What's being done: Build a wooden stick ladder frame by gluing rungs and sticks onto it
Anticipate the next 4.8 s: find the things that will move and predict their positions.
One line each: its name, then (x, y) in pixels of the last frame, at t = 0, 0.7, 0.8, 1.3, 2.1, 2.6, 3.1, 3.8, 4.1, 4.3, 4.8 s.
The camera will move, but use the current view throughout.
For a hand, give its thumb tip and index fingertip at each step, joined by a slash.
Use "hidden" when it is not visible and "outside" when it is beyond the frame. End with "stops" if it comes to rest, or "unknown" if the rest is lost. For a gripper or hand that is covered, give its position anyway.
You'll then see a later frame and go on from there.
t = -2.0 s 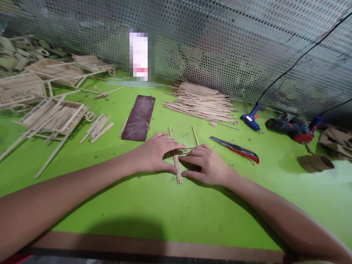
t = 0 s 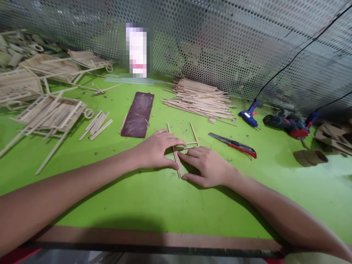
long thin wooden stick: hidden hidden hidden hidden hidden hidden hidden (216, 97) (206, 111) (204, 121) hidden
left hand: (183, 171)/(185, 146) (182, 171)/(185, 144) (182, 170)/(184, 143) (178, 155)/(182, 139) (173, 165)/(183, 155) (175, 157)/(175, 156) (175, 151)/(177, 151) (175, 147)/(178, 145) (176, 134)/(175, 126) (175, 133)/(174, 133) (175, 147)/(178, 147)
right hand: (181, 177)/(176, 157) (180, 180)/(176, 155) (187, 172)/(180, 151) (192, 149)/(183, 145) (192, 147)/(185, 146) (194, 144)/(188, 143) (213, 109)/(209, 112) (218, 95)/(216, 97) (225, 101)/(225, 100) (222, 116)/(223, 113) (243, 76)/(239, 79)

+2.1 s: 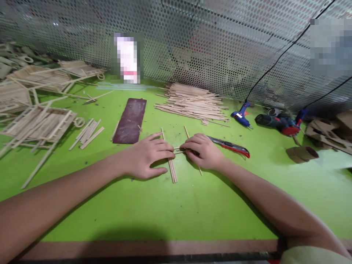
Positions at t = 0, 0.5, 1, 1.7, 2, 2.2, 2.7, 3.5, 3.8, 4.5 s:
long thin wooden stick: hidden hidden hidden (207, 100) (195, 115) (194, 124) hidden hidden hidden hidden
left hand: (167, 170)/(177, 159) (168, 162)/(169, 160) (168, 155)/(171, 155) (167, 151)/(171, 149) (167, 139)/(168, 130) (166, 138)/(167, 137) (168, 152)/(171, 151) (164, 153)/(171, 155) (166, 149)/(171, 146) (165, 145)/(171, 143)
right hand: (185, 151)/(179, 150) (188, 147)/(182, 147) (204, 112)/(202, 115) (208, 98)/(207, 100) (213, 105)/(212, 103) (211, 119)/(212, 116) (230, 79)/(227, 82) (117, 126)/(115, 128) (114, 126)/(119, 131) (131, 111)/(130, 114)

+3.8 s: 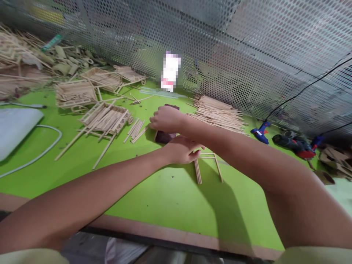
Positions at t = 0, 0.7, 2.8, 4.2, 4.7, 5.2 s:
small bunch of short wooden sticks: (136, 129) (136, 129) (136, 129) (134, 134) (132, 138) (133, 138)
right hand: (157, 125)/(159, 130) (173, 114)/(168, 117) (151, 120)/(149, 124) (131, 124)/(133, 128) (131, 126)/(132, 133) (128, 128)/(131, 132)

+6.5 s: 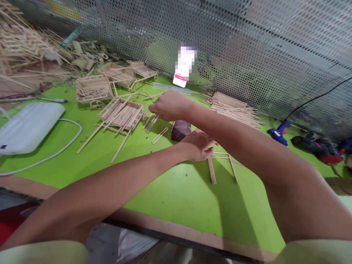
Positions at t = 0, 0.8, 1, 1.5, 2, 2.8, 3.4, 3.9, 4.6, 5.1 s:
small bunch of short wooden sticks: (151, 122) (151, 125) (150, 125) (157, 121) (248, 121) (252, 161) (257, 161) (294, 163) (293, 162) (290, 165)
left hand: (211, 150)/(214, 145) (211, 150)/(211, 148) (210, 150)/(210, 147) (210, 148)/(215, 148) (203, 120)/(206, 116) unknown
right hand: (158, 109)/(157, 113) (157, 117)/(155, 121) (156, 117)/(157, 122) (166, 118)/(169, 121) (238, 115)/(240, 121) (252, 147)/(246, 150) (256, 145)/(257, 152) (295, 152)/(276, 165) (293, 150)/(275, 163) (297, 148)/(287, 164)

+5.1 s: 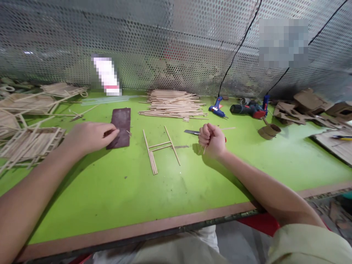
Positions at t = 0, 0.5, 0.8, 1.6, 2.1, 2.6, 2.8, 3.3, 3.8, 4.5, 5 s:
small bunch of short wooden sticks: (212, 136) (209, 133) (212, 130) (212, 132) (211, 137) (211, 137) (209, 139) (208, 137) (204, 137) hidden hidden
left hand: (115, 132)/(111, 137) (116, 133)/(115, 136) (116, 133)/(115, 136) (116, 133)/(115, 136) (116, 134)/(114, 138) (119, 134)/(115, 138) (120, 135)/(116, 138) (120, 136)/(118, 139) (121, 137)/(120, 140) (122, 139)/(123, 142) (123, 140)/(122, 144)
right hand: (205, 122)/(211, 136) (196, 126)/(200, 139) (202, 122)/(206, 136) (223, 110)/(210, 135) (214, 111)/(214, 133) (222, 114)/(217, 134) (210, 120)/(214, 133) (206, 129)/(207, 127) (194, 132)/(205, 141) (177, 131)/(176, 135) (161, 122)/(162, 124)

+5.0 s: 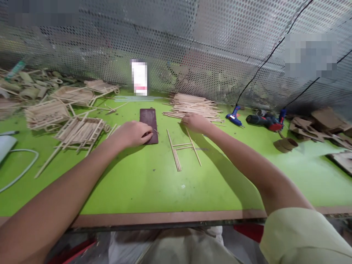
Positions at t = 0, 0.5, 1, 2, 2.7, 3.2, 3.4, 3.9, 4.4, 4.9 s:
short wooden stick rung: hidden (188, 112) (176, 131) (179, 141) (179, 128) (179, 125) (177, 118) (187, 107) (185, 104) (183, 106)
blue hot glue gun: (234, 117) (234, 117) (234, 117) (234, 118) (224, 86) (223, 86) (216, 90) (215, 80) (210, 83) (207, 85)
left hand: (151, 135)/(147, 139) (159, 132)/(158, 131) (172, 132)/(172, 132) (166, 141)/(169, 143) (175, 125)/(173, 127) (178, 123)/(176, 126) (178, 118)/(176, 121) (185, 109)/(182, 110) stops
right hand: (183, 123)/(182, 124) (187, 106)/(184, 115) (183, 132)/(182, 129) (238, 113)/(236, 117) (227, 94)/(231, 86) (224, 95)/(226, 92) (218, 98)/(221, 97) (217, 90)/(218, 83) (214, 92)/(214, 86) (212, 94)/(211, 90)

